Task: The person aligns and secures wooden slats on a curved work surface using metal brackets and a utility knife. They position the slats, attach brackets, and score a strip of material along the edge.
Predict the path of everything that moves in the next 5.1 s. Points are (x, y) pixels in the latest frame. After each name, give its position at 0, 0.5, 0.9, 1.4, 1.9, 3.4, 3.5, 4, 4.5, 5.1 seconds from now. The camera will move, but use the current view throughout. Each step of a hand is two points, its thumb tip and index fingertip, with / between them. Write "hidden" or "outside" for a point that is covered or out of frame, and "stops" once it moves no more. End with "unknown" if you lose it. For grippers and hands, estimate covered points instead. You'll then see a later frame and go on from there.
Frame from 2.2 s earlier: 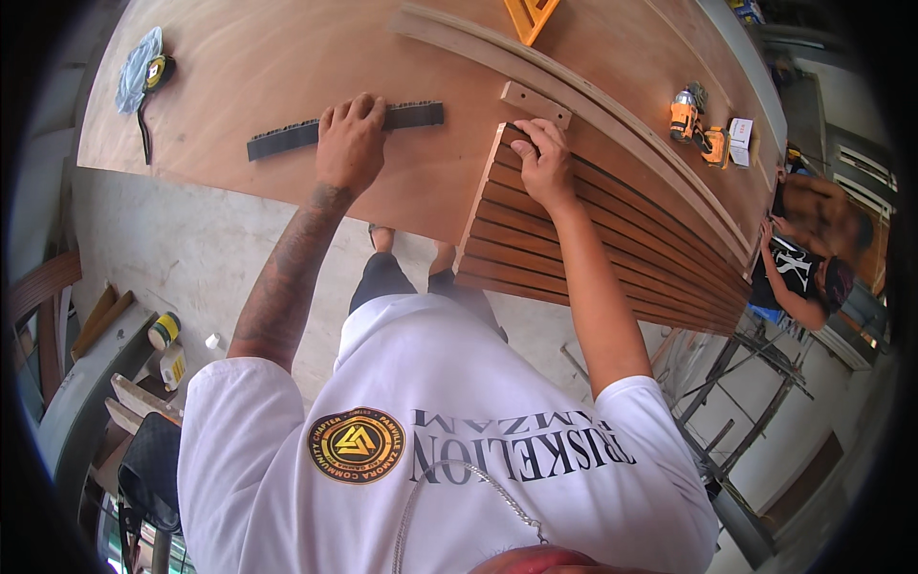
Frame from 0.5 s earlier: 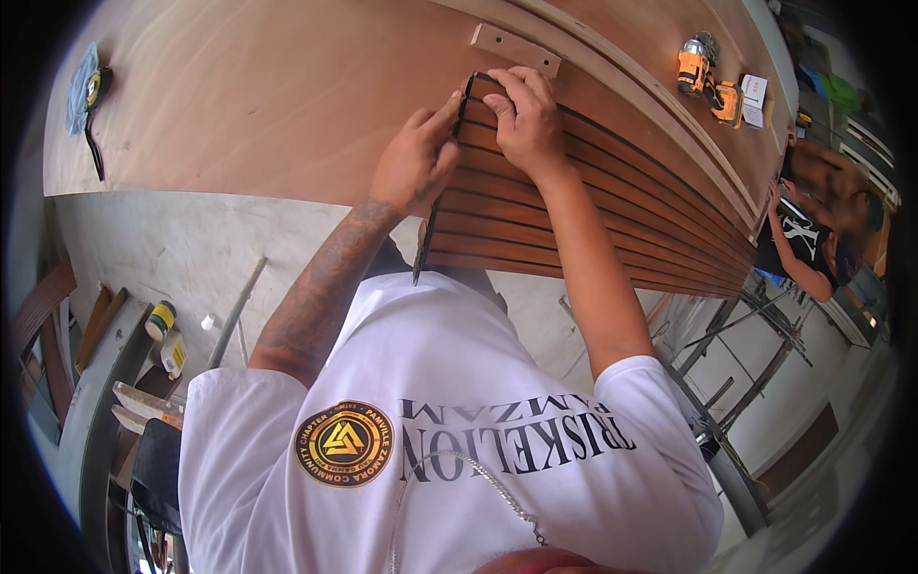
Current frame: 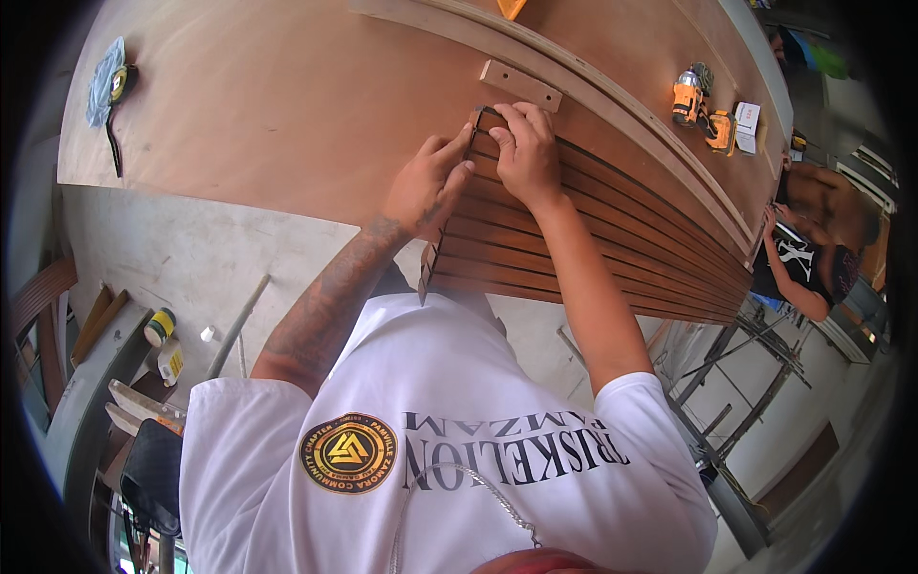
black edging strip: (449, 205) (449, 201) (446, 191) (447, 186) (459, 187) (460, 195) (461, 195) (460, 193) (461, 191) (358, 147)
left hand: (461, 165)/(467, 125) (467, 158)/(470, 121) (460, 154)/(463, 121) (465, 155)/(465, 118) (476, 155)/(477, 117) (478, 155)/(481, 122) (478, 157)/(482, 122) (476, 154)/(481, 124) (473, 149)/(478, 124) (362, 95)/(370, 77)

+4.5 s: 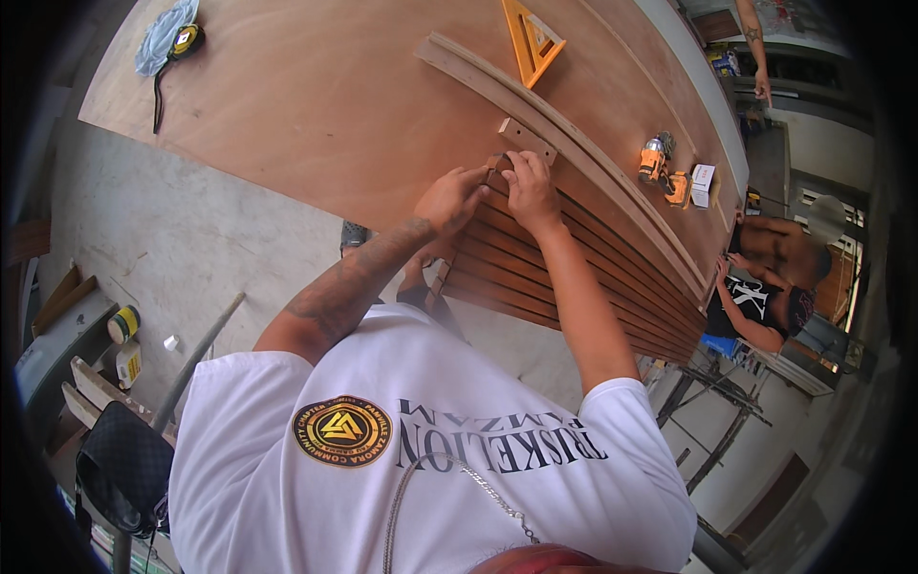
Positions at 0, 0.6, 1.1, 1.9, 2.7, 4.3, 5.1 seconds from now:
black edging strip: (466, 222) (383, 172) (370, 151) (372, 141) (352, 150) (354, 160) (354, 160)
orange and black utility knife: hidden hidden hidden outside outside outside (375, 27)
left hand: (484, 187)/(488, 168) (399, 127)/(405, 114) (250, 159)/(250, 145) (375, 156)/(380, 125) (346, 164)/(360, 133) (241, 86)/(252, 59) (249, 99)/(258, 67)
right hand: (506, 172)/(510, 153) (510, 175)/(520, 154) (555, 239)/(563, 223) (576, 273)/(587, 261) (622, 263)/(624, 251) outside outside

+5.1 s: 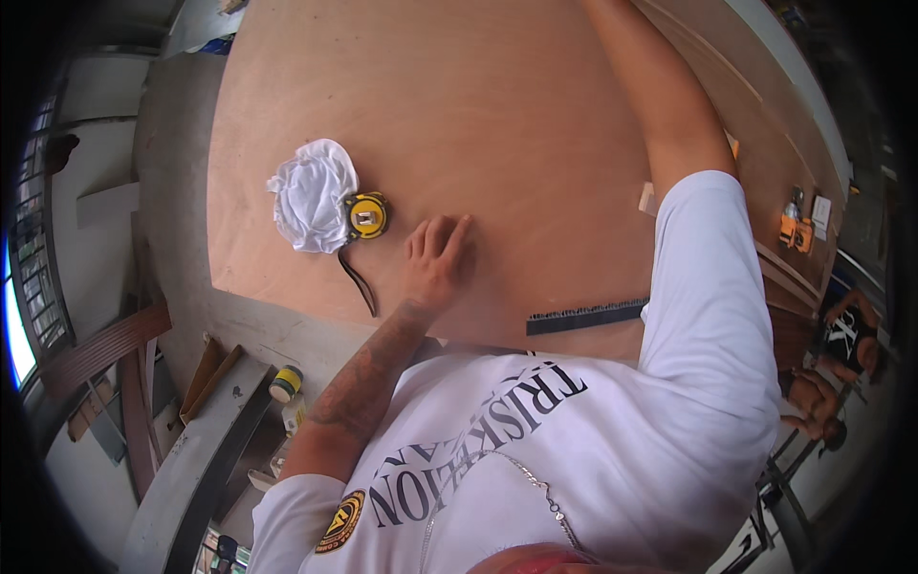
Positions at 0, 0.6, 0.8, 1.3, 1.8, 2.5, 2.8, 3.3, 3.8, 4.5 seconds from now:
black edging strip: (600, 314) (600, 314) (600, 314) (531, 279) (495, 250) (523, 243) (525, 247) stops
orange and black utility knife: (645, 247) (631, 448) (594, 456) (596, 438) (578, 382) (563, 317) (564, 278) (540, 279) (551, 282) (548, 273)
left hand: (467, 252)/(467, 219) (483, 235)/(486, 203) (546, 293)/(562, 265) (498, 208)/(519, 184) (497, 227)/(485, 183) (504, 208)/(513, 163) (506, 222)/(515, 168) (513, 237)/(525, 174) (515, 237)/(527, 174) (517, 242)/(532, 178)
right hand: outside (637, 438)/(653, 427) (599, 445)/(613, 434) (595, 429)/(599, 411) (572, 377)/(575, 354) (556, 315)/(551, 313) (552, 282)/(556, 274) (536, 288)/(547, 264) (549, 281)/(543, 300) (544, 274)/(549, 268)

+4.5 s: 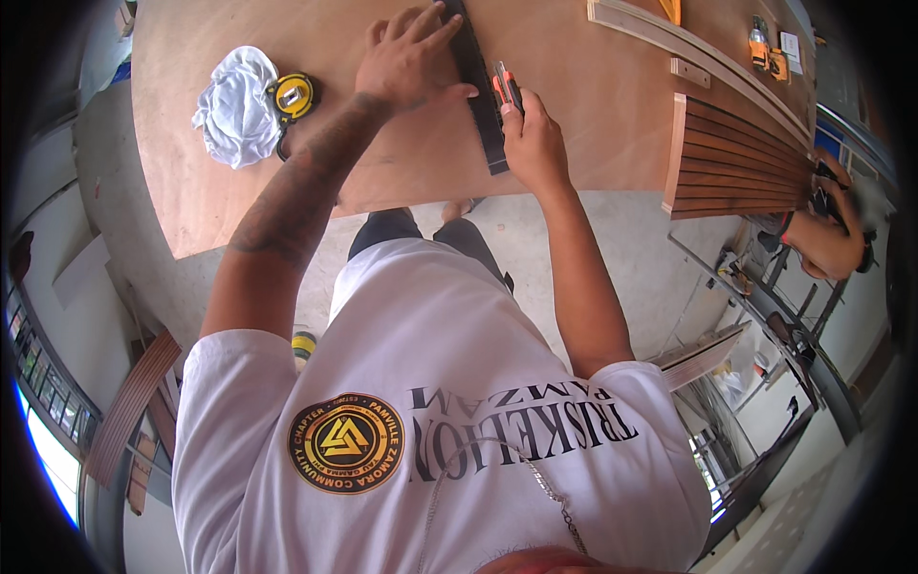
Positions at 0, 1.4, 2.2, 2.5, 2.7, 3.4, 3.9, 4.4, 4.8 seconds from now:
right hand: (508, 106)/(513, 103) (502, 104)/(510, 74) (500, 111)/(510, 81) (500, 118)/(510, 87) (499, 120)/(510, 87) (500, 127)/(511, 88) (506, 137)/(517, 104) (504, 120)/(511, 86) (503, 119)/(508, 87)

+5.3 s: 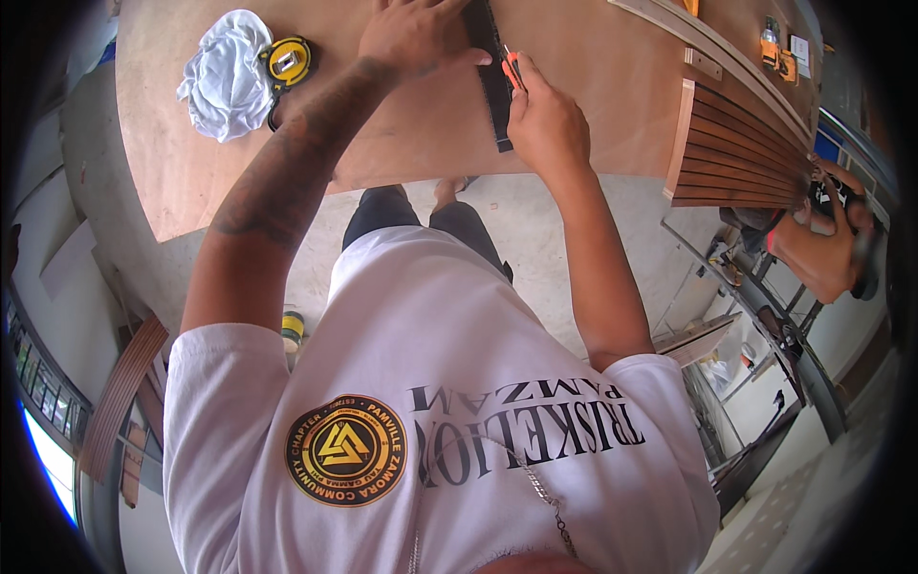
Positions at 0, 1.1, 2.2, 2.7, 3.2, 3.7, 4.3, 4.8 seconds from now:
orange and black utility knife: (515, 75) (513, 87) (516, 103) (518, 113) (519, 96) (516, 99) (519, 113) (521, 124)
right hand: (520, 95)/(527, 58) (518, 112)/(523, 70) (518, 127)/(526, 84) (524, 139)/(528, 94) (523, 118)/(529, 76) (520, 125)/(526, 80) (524, 140)/(530, 98) (525, 148)/(531, 106)

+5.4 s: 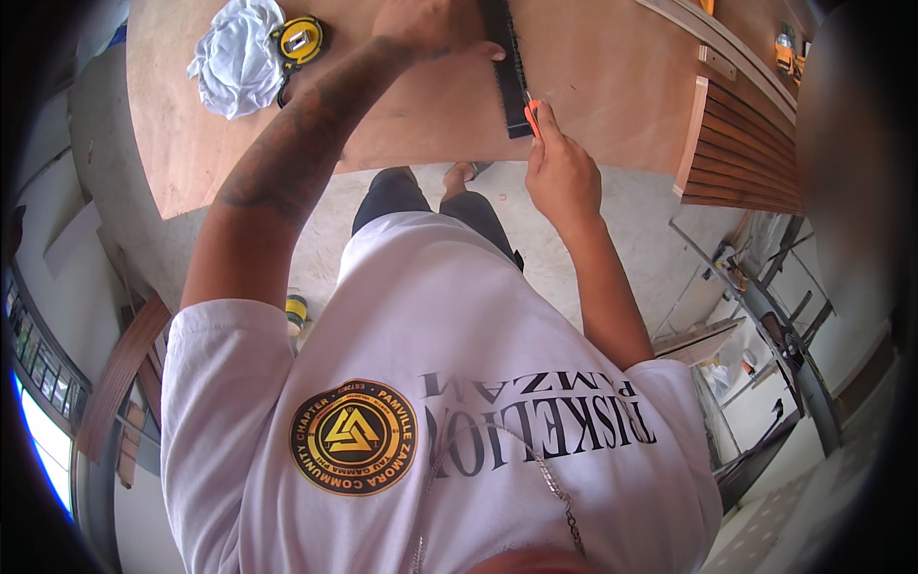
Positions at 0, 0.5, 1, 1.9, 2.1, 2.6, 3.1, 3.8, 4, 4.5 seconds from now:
orange and black utility knife: (534, 118) (533, 99) (528, 101) (533, 121) (533, 124) (533, 129) (537, 147) (581, 166) (606, 182) (553, 157)
right hand: (536, 145)/(546, 104) (536, 121)/(546, 82) (532, 127)/(540, 84) (538, 147)/(544, 105) (536, 149)/(544, 107) (534, 157)/(543, 114) (538, 171)/(548, 128) (572, 183)/(596, 145) (597, 195)/(615, 167) (549, 171)/(552, 149)

